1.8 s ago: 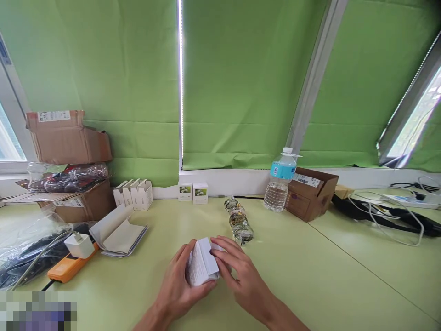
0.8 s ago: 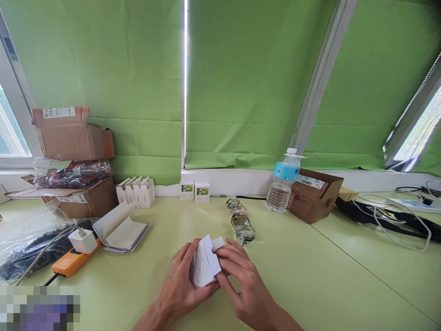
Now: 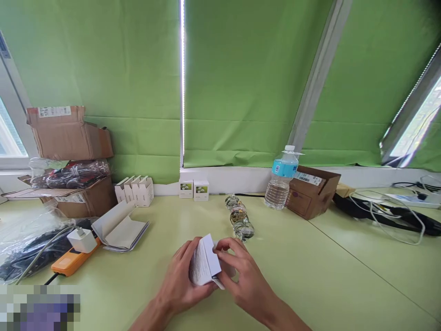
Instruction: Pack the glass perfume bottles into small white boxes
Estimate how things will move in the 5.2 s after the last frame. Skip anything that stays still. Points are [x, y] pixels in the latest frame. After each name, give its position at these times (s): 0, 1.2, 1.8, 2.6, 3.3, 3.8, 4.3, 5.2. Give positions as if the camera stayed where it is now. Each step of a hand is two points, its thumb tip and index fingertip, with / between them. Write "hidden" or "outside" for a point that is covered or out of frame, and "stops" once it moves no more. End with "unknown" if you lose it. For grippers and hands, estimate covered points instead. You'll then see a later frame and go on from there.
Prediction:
white printed perfume box: [204, 262] [205, 265] [211, 277] [209, 277] [211, 274] [199, 276] [192, 278] [190, 274]
left hand: [212, 282]/[207, 243] [212, 288]/[212, 245] [222, 311]/[221, 256] [221, 313]/[218, 260] [221, 303]/[219, 263] [207, 302]/[208, 259] [218, 312]/[217, 265] [214, 306]/[210, 257]
right hand: [220, 267]/[209, 264] [222, 270]/[213, 270] [220, 284]/[220, 289] [214, 285]/[219, 286] [219, 282]/[222, 280] [219, 280]/[221, 276] [214, 284]/[221, 286] [217, 281]/[218, 280]

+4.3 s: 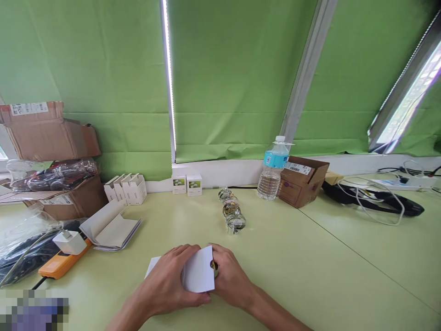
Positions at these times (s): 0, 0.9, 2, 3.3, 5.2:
white printed perfume box: [181, 272] [179, 268] [158, 262] [143, 264] [143, 264]
gold bottle cap: [214, 267] [215, 259] [220, 248] [218, 239] [216, 263]
white folded paper insert: [201, 268] [198, 263] [184, 254] [171, 242] [171, 242]
left hand: [207, 303]/[206, 258] [203, 298]/[200, 251] [187, 276]/[184, 245] [215, 292]/[206, 252] [215, 278]/[201, 250]
right hand: [204, 277]/[210, 277] [206, 273]/[207, 272] [216, 253]/[217, 255] [215, 243]/[216, 241] unknown

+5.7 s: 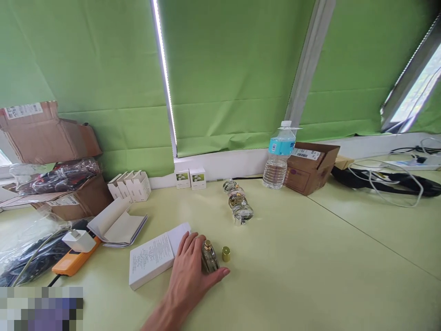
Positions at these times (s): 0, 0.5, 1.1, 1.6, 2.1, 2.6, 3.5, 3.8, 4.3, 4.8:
round glass perfume bottle: [209, 257] [208, 257] [205, 263] [207, 261] [208, 261] [210, 261] [243, 222] [247, 226] [245, 222] [245, 222]
small gold spray nozzle: [208, 244] [242, 259] stops
left hand: [224, 270]/[209, 242] [222, 268]/[207, 235] [217, 263]/[211, 246] [223, 271]/[210, 241] [228, 278]/[208, 254] [223, 270]/[210, 258] [213, 254]/[210, 252] [216, 255]/[214, 259] [217, 256]/[215, 265] [216, 256]/[215, 265]

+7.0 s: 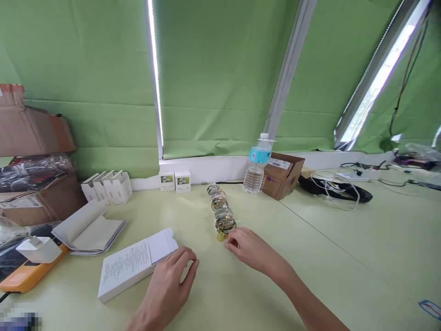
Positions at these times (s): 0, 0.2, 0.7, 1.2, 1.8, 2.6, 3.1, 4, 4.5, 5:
white printed perfume box: [130, 267] [130, 267] [148, 255] [163, 258] [162, 262] [153, 267] stops
white folded paper insert: [161, 245] [161, 245] [169, 243] [195, 239] [203, 239] [175, 238] [173, 240] [117, 219] [91, 219] [89, 221]
left hand: [195, 260]/[197, 266] [173, 242]/[173, 237] [150, 272]/[151, 237] [170, 275]/[169, 236] [182, 266]/[180, 235] [150, 235]/[150, 238] [148, 231]/[138, 227] [113, 232]/[109, 219] [94, 230]/[78, 223] [101, 231]/[85, 227]
right hand: [227, 243]/[236, 253] [222, 247]/[232, 259] [205, 260]/[202, 262] [215, 231]/[221, 241] [225, 226]/[230, 237] [210, 243]/[210, 252] [207, 244]/[199, 245] [209, 244]/[199, 242] [207, 246]/[198, 247] [204, 251]/[195, 253]

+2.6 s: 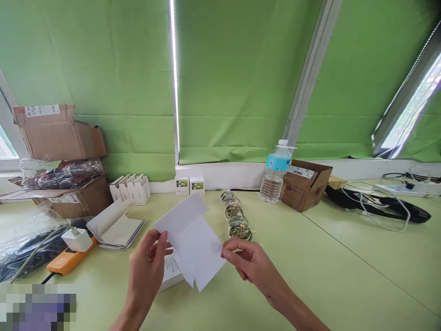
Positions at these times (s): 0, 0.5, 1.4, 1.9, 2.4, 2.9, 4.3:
white folded paper insert: [192, 241] [190, 242] [141, 218] [120, 216] [118, 217] [116, 218] [121, 230]
left hand: [169, 236]/[168, 239] [167, 232]/[157, 228] [136, 230]/[132, 218] [120, 227]/[108, 219] [125, 228]/[112, 223] [130, 225]/[115, 221] [157, 239]/[155, 229]
right hand: [225, 250]/[224, 259] [222, 250]/[214, 251] [224, 251]/[214, 248] [222, 253]/[213, 253] [219, 257]/[209, 258] [217, 259]/[208, 260] [214, 265]/[208, 271]

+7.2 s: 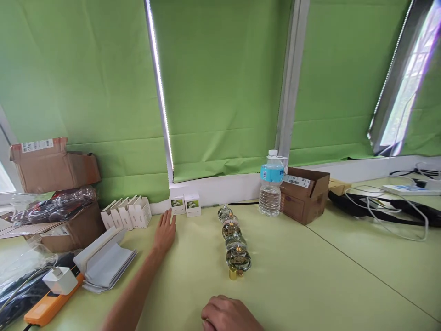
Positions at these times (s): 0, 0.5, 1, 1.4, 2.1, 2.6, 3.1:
white box with green picture: [193, 205] [195, 205] [195, 227] [192, 279] [196, 327] outside [197, 329]
left hand: [173, 226]/[175, 217] [193, 213]/[194, 197] [191, 234]/[194, 228] [199, 294]/[193, 259] outside/[194, 291] outside/[201, 313] outside/[192, 305]

